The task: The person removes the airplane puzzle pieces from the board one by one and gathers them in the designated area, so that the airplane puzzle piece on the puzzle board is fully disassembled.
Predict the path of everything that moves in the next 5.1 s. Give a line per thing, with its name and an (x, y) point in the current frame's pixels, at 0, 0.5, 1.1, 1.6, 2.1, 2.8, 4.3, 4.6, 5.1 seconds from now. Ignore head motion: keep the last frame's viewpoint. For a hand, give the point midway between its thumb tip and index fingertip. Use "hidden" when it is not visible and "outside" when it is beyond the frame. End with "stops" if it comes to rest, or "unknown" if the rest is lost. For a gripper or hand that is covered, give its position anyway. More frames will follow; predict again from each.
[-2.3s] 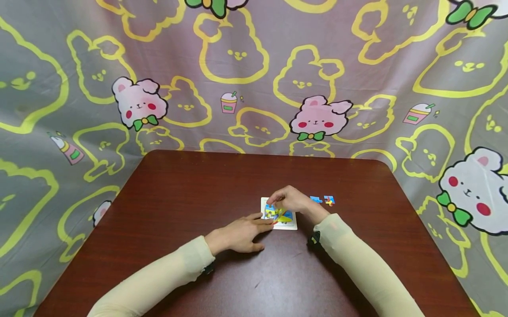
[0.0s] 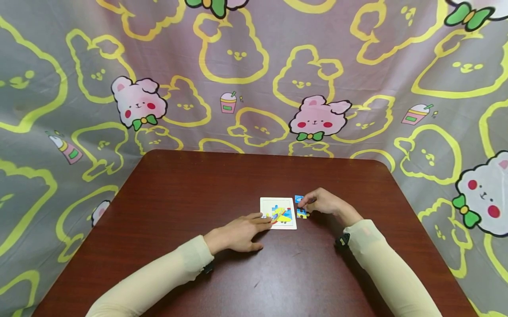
yellow and blue puzzle piece with tabs: (279, 212) (279, 212) (279, 212) (279, 212) (278, 212) (277, 211) (277, 209) (281, 208) (292, 207)
right hand: (303, 209) (298, 206) (286, 204) (279, 205) (277, 206) (277, 205) (277, 205) (282, 203) (293, 201)

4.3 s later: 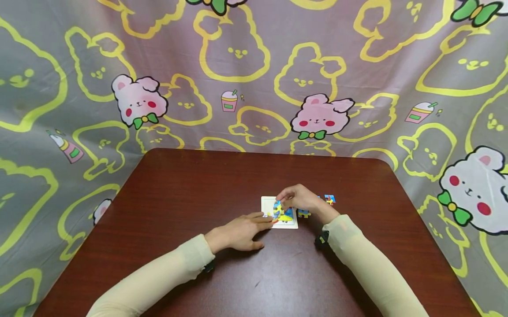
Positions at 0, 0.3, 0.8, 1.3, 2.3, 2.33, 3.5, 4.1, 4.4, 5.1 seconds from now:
yellow and blue puzzle piece with tabs: (279, 209) (283, 208) (293, 206) (306, 207) (318, 211) (318, 211) (319, 215) stops
right hand: (279, 204) (283, 202) (294, 201) (308, 201) (320, 205) (320, 205) (309, 202) (293, 205) (289, 205) (288, 207)

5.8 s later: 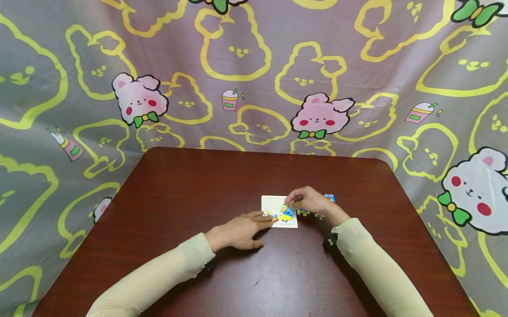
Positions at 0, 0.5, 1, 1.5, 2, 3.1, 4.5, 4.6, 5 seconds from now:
blue puzzle piece with yellow and red patches: (287, 210) (288, 211) (290, 210) (293, 210) (299, 209) (317, 209) (333, 212) stops
right hand: (287, 207) (288, 208) (291, 206) (294, 206) (299, 205) (318, 204) (336, 207) (336, 207) (331, 203)

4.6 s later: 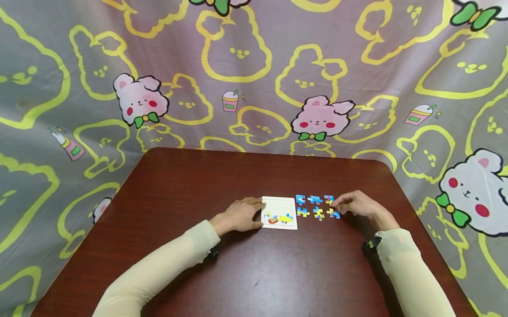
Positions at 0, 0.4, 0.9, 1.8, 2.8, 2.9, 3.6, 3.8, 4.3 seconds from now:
right hand: (336, 208) (331, 204) (316, 203) (287, 208) (272, 215) stops

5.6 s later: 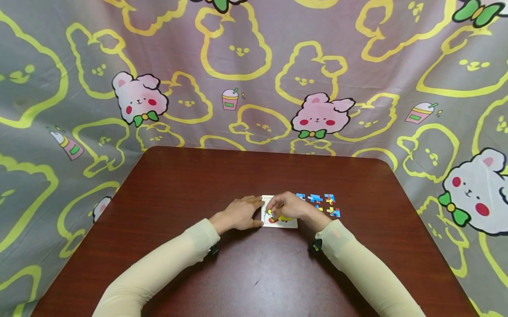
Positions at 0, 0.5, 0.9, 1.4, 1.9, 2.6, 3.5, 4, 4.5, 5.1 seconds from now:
white and red corner puzzle piece: (271, 217) (272, 216) (280, 216) (291, 219) (301, 222) stops
right hand: (270, 215) (272, 213) (282, 213) (293, 216) (303, 219) (304, 221) (297, 216) (284, 215) (279, 216) (278, 214)

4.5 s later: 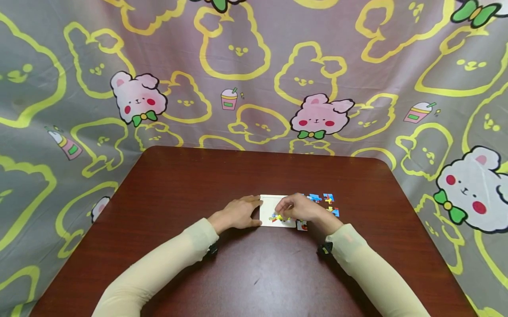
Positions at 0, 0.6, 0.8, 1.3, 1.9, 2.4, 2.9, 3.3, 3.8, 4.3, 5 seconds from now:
yellow, orange and white puzzle piece: (278, 218) (278, 217) (277, 217) (278, 216) (291, 215) (306, 217) (314, 220) (318, 223) stops
right hand: (278, 215) (277, 214) (277, 214) (278, 215) (292, 211) (306, 213) (314, 217) (318, 219) (320, 219) (313, 214) (294, 214)

